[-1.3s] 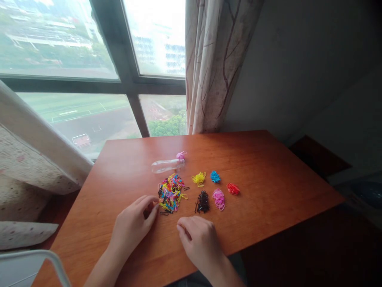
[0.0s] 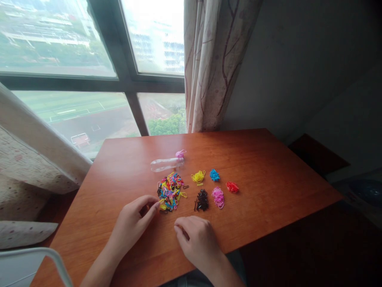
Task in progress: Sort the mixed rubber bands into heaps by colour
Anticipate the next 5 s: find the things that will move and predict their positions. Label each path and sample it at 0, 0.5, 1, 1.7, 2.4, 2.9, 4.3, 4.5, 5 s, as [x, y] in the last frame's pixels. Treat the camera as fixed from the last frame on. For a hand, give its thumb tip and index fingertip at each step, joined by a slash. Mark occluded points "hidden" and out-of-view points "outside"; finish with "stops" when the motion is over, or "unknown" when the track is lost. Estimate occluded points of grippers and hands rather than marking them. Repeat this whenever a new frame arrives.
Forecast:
yellow rubber band: [162, 204] [163, 205] [164, 210] [166, 216] [166, 216] [157, 214] hidden hidden hidden
black rubber band: hidden hidden hidden hidden [166, 211] [164, 215] [174, 212] stops
left hand: [160, 205]/[160, 209] [160, 205]/[160, 209] [163, 206]/[162, 210] [159, 206]/[163, 203] [160, 218]/[163, 219] [150, 216]/[152, 218] [175, 192]/[178, 191] [172, 210]/[177, 204] [166, 210]/[172, 213]
right hand: [180, 227]/[176, 232] [180, 225]/[176, 231] [168, 215]/[165, 214] [175, 214]/[171, 214] [169, 219]/[168, 219] [169, 220]/[169, 222] [181, 215]/[175, 217] [180, 211]/[175, 214] [181, 211]/[177, 214]

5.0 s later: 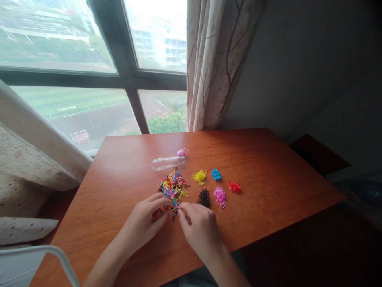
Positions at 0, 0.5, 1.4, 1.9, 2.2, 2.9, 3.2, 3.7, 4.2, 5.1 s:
black rubber band: [176, 210] [210, 203] [204, 206] hidden hidden hidden hidden hidden hidden hidden
red rubber band: hidden [170, 218] [170, 218] [170, 218] [170, 218] [184, 213] [234, 190] [239, 189] hidden hidden
black rubber band: hidden hidden hidden [164, 215] [164, 215] [164, 215] [164, 215] [164, 215] [164, 214] [197, 201]
left hand: [167, 209]/[173, 212] [158, 207]/[165, 206] [160, 203]/[163, 201] [157, 212]/[161, 213] [157, 212]/[163, 212] [158, 212]/[163, 212] [158, 212]/[163, 212] [158, 212]/[163, 211] [158, 213]/[164, 213] [191, 199]/[193, 204]
right hand: [183, 210]/[178, 213] [216, 203]/[211, 203] [209, 206]/[205, 207] [182, 223]/[179, 228] [177, 223]/[175, 226] [190, 216]/[188, 220] [237, 192]/[237, 194] [243, 190]/[242, 190] [206, 210]/[200, 211] [188, 226]/[184, 232]

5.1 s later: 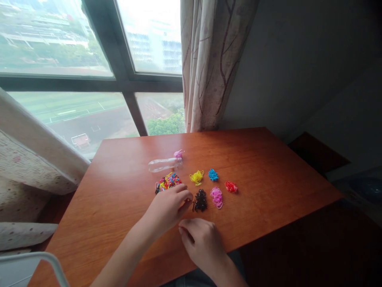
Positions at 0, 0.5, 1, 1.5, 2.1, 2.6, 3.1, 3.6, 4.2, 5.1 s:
black rubber band: [170, 217] [170, 217] [170, 217] [171, 215] [202, 202] hidden hidden hidden hidden hidden
yellow rubber band: [164, 211] [164, 211] [164, 211] [164, 211] [164, 211] [164, 211] [164, 213] [188, 190] [190, 181] hidden
left hand: [188, 201]/[190, 205] [182, 194]/[187, 190] [158, 212]/[161, 211] [157, 212]/[161, 212] [158, 213]/[162, 213] [158, 212]/[162, 209] [158, 213]/[162, 214] [181, 189]/[184, 193] [187, 183]/[187, 183] [163, 209]/[165, 210]
right hand: [185, 227]/[181, 233] [185, 229]/[180, 233] [181, 222]/[176, 221] [177, 217]/[173, 220] [209, 202]/[204, 203] [199, 211]/[194, 212] [181, 230]/[176, 236] [181, 231]/[175, 236] [181, 233]/[176, 236] [174, 210]/[179, 210]

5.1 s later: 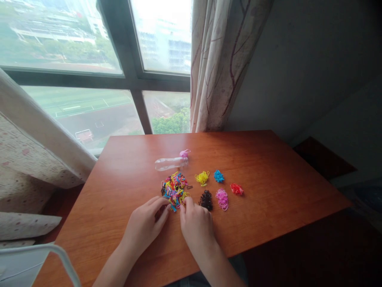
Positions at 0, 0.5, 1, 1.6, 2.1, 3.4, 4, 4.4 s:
yellow rubber band: [183, 200] [184, 200] [202, 184] [202, 182] hidden hidden hidden hidden
pink rubber band: hidden hidden [178, 207] [178, 207] [180, 206] [227, 202] hidden hidden
right hand: [179, 209]/[183, 210] [185, 206]/[185, 208] [205, 186]/[204, 186] [206, 183]/[206, 183] [186, 204]/[185, 204] [231, 201]/[231, 205] [195, 198]/[194, 200] [192, 195]/[192, 198]

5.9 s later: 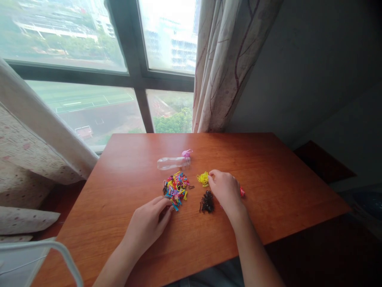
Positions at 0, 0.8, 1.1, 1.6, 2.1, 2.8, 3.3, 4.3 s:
black rubber band: [191, 187] [197, 185] [214, 198] [210, 204] hidden hidden hidden hidden
left hand: [172, 208]/[173, 210] [172, 208]/[173, 210] [171, 209]/[173, 210] [171, 208]/[173, 210] [168, 207]/[171, 206] [168, 207]/[171, 207] [167, 205]/[171, 202] [165, 204]/[166, 205]
right hand: [212, 176]/[211, 176] [202, 186]/[201, 188] [219, 200]/[217, 202] [216, 207]/[213, 209] [188, 222]/[185, 227] stops

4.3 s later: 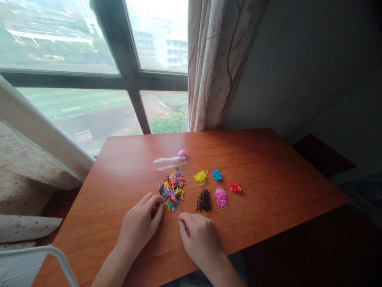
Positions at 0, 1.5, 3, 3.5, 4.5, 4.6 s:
blue rubber band: hidden [173, 208] [173, 207] [173, 208] [220, 174] [217, 175]
right hand: [185, 222]/[181, 226] [196, 204]/[193, 204] [179, 210]/[176, 213] [179, 211]/[176, 213] [225, 176]/[223, 175] [223, 178]/[220, 178]

